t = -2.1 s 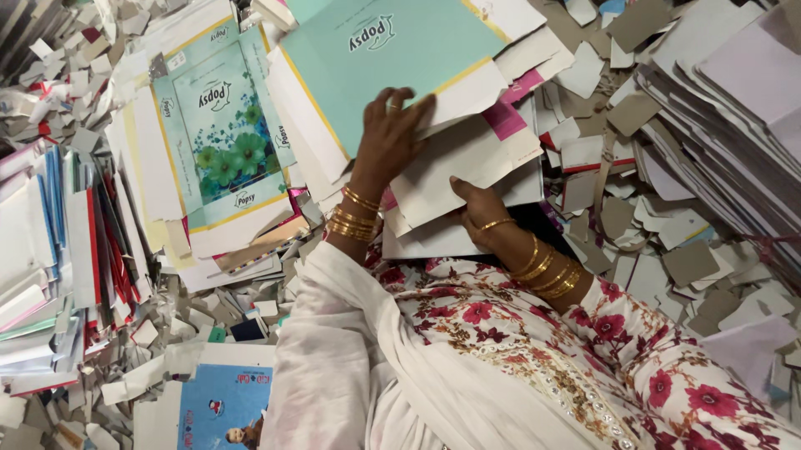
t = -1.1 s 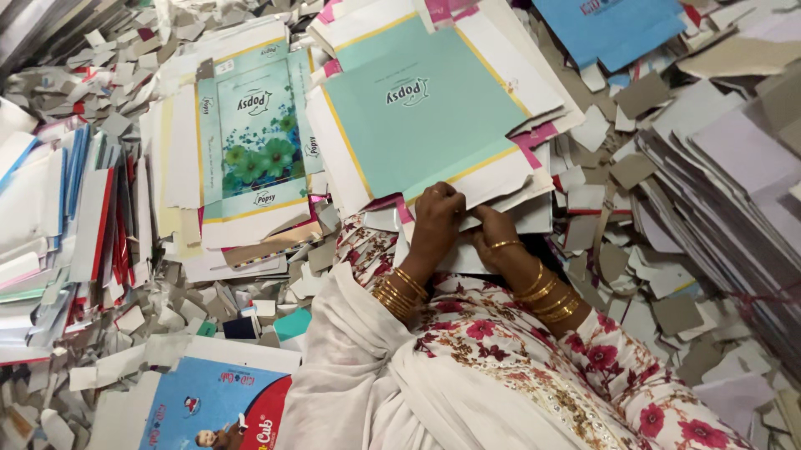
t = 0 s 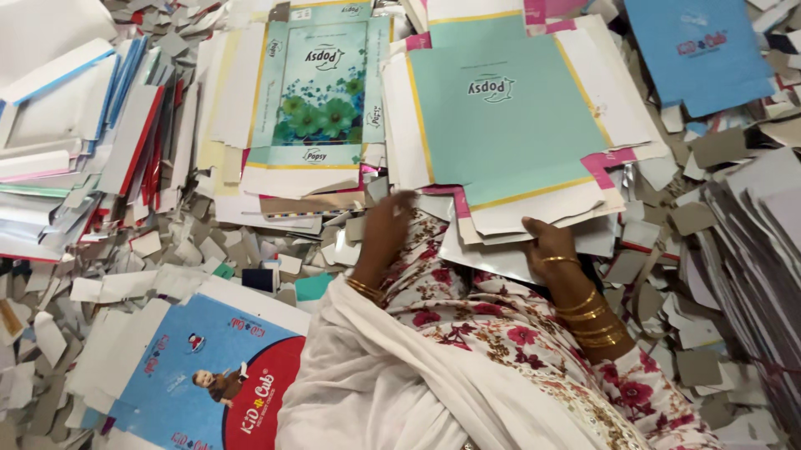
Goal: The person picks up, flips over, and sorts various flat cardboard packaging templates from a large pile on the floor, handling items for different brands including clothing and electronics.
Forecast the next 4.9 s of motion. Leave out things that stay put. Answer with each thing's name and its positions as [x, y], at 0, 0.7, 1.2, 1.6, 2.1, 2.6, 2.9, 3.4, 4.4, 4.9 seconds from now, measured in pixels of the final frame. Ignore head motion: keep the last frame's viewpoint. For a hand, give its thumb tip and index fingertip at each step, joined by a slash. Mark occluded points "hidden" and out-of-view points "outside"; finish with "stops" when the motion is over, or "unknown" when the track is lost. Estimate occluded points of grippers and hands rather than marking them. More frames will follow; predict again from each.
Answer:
floral Popsy box template: [322, 87] [320, 81] [325, 83] [326, 85] [297, 120] [275, 162] [275, 165] [274, 156] [239, 173] [226, 171]
left hand: [407, 209]/[412, 196] [304, 181]/[299, 183] [345, 193]/[338, 177] [347, 190]/[345, 184] [278, 227]/[271, 222] [244, 267]/[234, 274] [249, 262]/[246, 276] [238, 269]/[227, 260] [213, 250]/[211, 247] [214, 261]/[223, 247]

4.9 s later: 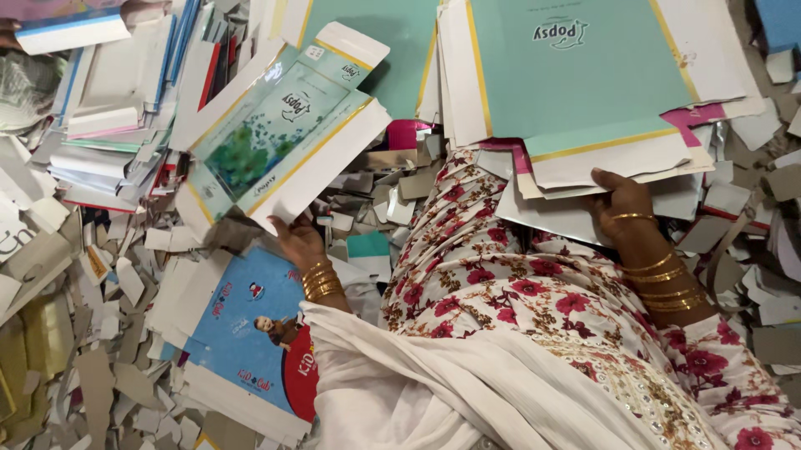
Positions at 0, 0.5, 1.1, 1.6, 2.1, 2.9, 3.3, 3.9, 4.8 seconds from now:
teal Popsy box template: [576, 63] [572, 64] [577, 65] [582, 64] [580, 60] [578, 65] [633, 24] outside outside
floral Popsy box template: [275, 129] [281, 144] [292, 133] [298, 119] [301, 131] [296, 120] [510, 85] [534, 121] [538, 118]
stack of flat box templates: [613, 179] [610, 177] [612, 175] [612, 183] [610, 183] [607, 184] [636, 190] [698, 67] [715, 54]
left hand: [268, 217]/[275, 204] [257, 238]/[260, 220] [283, 218]/[269, 212] [264, 198]/[262, 186] [256, 205]/[266, 180] [285, 159]/[283, 164] [529, 220]/[567, 197] [507, 240]/[540, 222] [442, 215]/[465, 184]
right hand: [598, 170]/[598, 168] [598, 168]/[597, 165] [598, 168]/[598, 167] [601, 171]/[601, 170] [600, 171]/[600, 171] [597, 171]/[600, 167] [603, 180]/[601, 180] [606, 185]/[604, 182] [588, 188]/[587, 183]

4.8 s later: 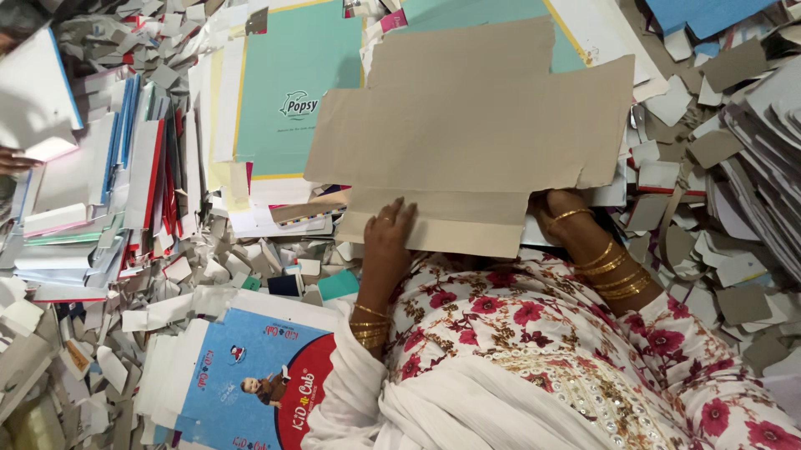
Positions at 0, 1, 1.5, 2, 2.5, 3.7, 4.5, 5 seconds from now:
floral Popsy box template: [466, 131] [475, 19] [470, 51] [475, 44] [487, 57] [492, 67] [488, 69] [497, 77]
teal Popsy box template: [298, 87] [298, 87] [298, 87] [298, 87] [298, 87] [280, 82] [274, 111] [288, 168]
stack of flat box templates: [613, 44] [520, 222] [540, 185] [559, 167] [565, 167] [557, 182] [551, 188] [545, 190]
left hand: [398, 239]/[413, 205] [349, 77]/[331, 59] [388, 83]/[346, 62] [521, 176]/[519, 138] [511, 181]/[516, 162] [316, 207]/[292, 190] [303, 209]/[297, 200] [342, 254]/[335, 232]
right hand: [535, 184]/[533, 180] [530, 173]/[526, 171] [528, 183]/[524, 180] [532, 168]/[524, 180] [534, 175]/[523, 175] [542, 170]/[539, 166] [544, 169]/[536, 165] [539, 174]/[534, 169]

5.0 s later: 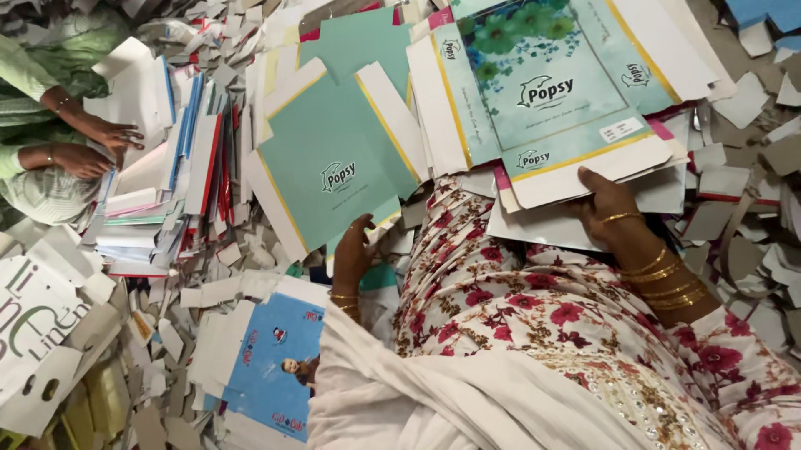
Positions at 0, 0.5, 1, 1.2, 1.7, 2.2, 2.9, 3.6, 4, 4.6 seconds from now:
floral Popsy box template: [544, 69] [546, 74] [574, 91] [624, 136] [622, 136] [636, 137] [589, 155] stops
teal Popsy box template: [332, 156] [298, 130] [479, 31] [540, 48] [553, 55] [544, 68] [542, 57] [532, 48] [528, 51] [541, 59]
teal Popsy box template: [357, 44] [357, 44] [357, 44] [357, 44] [357, 44] [357, 44] [347, 77] [337, 49] [322, 65] [341, 97]
stack of flat box templates: [588, 188] [591, 193] [584, 197] [624, 174] [628, 173] [639, 166] [609, 192] [599, 189] [596, 187] [603, 187]
left hand: [378, 242]/[371, 220] [313, 202]/[305, 170] [493, 120]/[539, 83] [581, 161]/[608, 135] [589, 179]/[603, 148] [604, 174]/[612, 151] [346, 158]/[349, 161] [329, 131]/[330, 125] [289, 153]/[305, 132] [277, 180]/[263, 179]
right hand: [584, 170]/[579, 166] [584, 178]/[579, 170] [579, 175]/[573, 172] [585, 174]/[573, 177] [579, 189]/[561, 185] [621, 156]/[590, 162] [608, 170]/[596, 172] stops

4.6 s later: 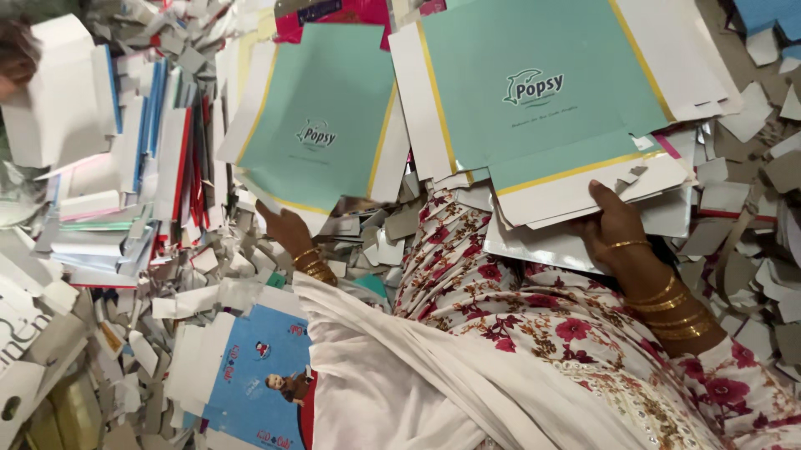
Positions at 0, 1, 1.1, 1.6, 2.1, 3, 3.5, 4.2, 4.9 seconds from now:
teal Popsy box template: [532, 75] [541, 75] [536, 77] [541, 95] [580, 48] [495, 97] [453, 122] [438, 116] hidden
teal Popsy box template: [319, 119] [393, 20] outside [527, 3] [692, 82] [763, 81] [702, 69] [656, 60] [677, 68]
stack of flat box templates: [595, 202] [576, 195] [567, 195] [569, 201] [532, 209] [569, 203] [630, 178] [624, 174] [580, 191]
left hand: [255, 200]/[239, 197] [294, 82]/[301, 45] [312, 66]/[333, 30] [357, 27]/[371, 8] [481, 82]/outside [596, 121]/[594, 57] [621, 175]/[594, 167] [615, 139]/[610, 141] [558, 121]/[531, 121]
right hand: [597, 185]/[583, 184] [582, 178]/[566, 177] [577, 177]/[560, 183] [576, 183]/[557, 193] [574, 187]/[563, 186] [572, 194]/[560, 191] [577, 185]/[559, 181] [566, 187]/[553, 189] [573, 186]/[557, 190]

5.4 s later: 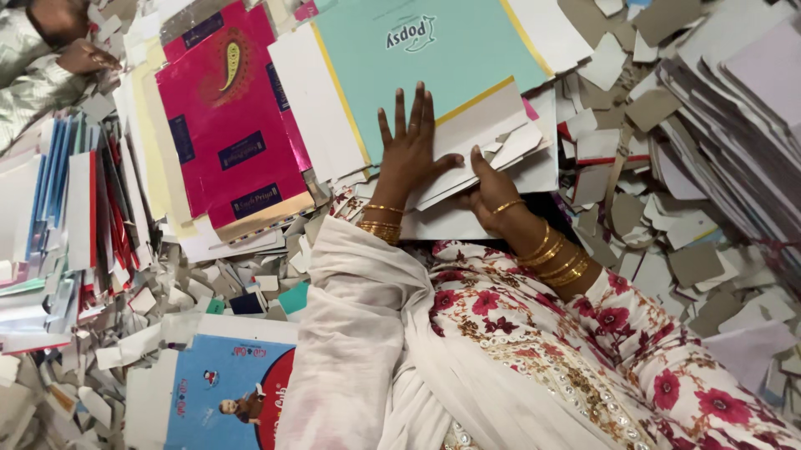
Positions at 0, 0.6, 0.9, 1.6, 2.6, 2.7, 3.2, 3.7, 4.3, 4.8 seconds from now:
teal Popsy box template: [419, 53] [383, 51] [385, 47] [391, 53] [400, 48] [398, 46] [399, 49] [410, 51] hidden hidden
magenta foil box template: [229, 115] [229, 115] [229, 115] [229, 115] [218, 120] [217, 119] [223, 108] [69, 50] [381, 58] [384, 60]
stack of flat box templates: [482, 160] [488, 146] [488, 144] [467, 152] [480, 157] [477, 157] [474, 162] [475, 159] [496, 121] [498, 127]
left hand: [465, 163]/[422, 93] [464, 161]/[425, 106] [463, 161]/[445, 126] [441, 163]/[445, 148] [232, 225]/[202, 231] [230, 227]/[201, 232] [240, 192]/[218, 192] [198, 182]/[201, 181] [404, 159]/[414, 164] [440, 154]/[474, 159]
right hand: [478, 148]/[466, 162] [501, 133]/[471, 138] [502, 132]/[468, 140] [501, 131]/[458, 135] [479, 145]/[475, 151] [479, 147]/[474, 151] [478, 147]/[472, 151] [474, 150]/[465, 154] [466, 148]/[451, 150] [465, 153]/[456, 151]

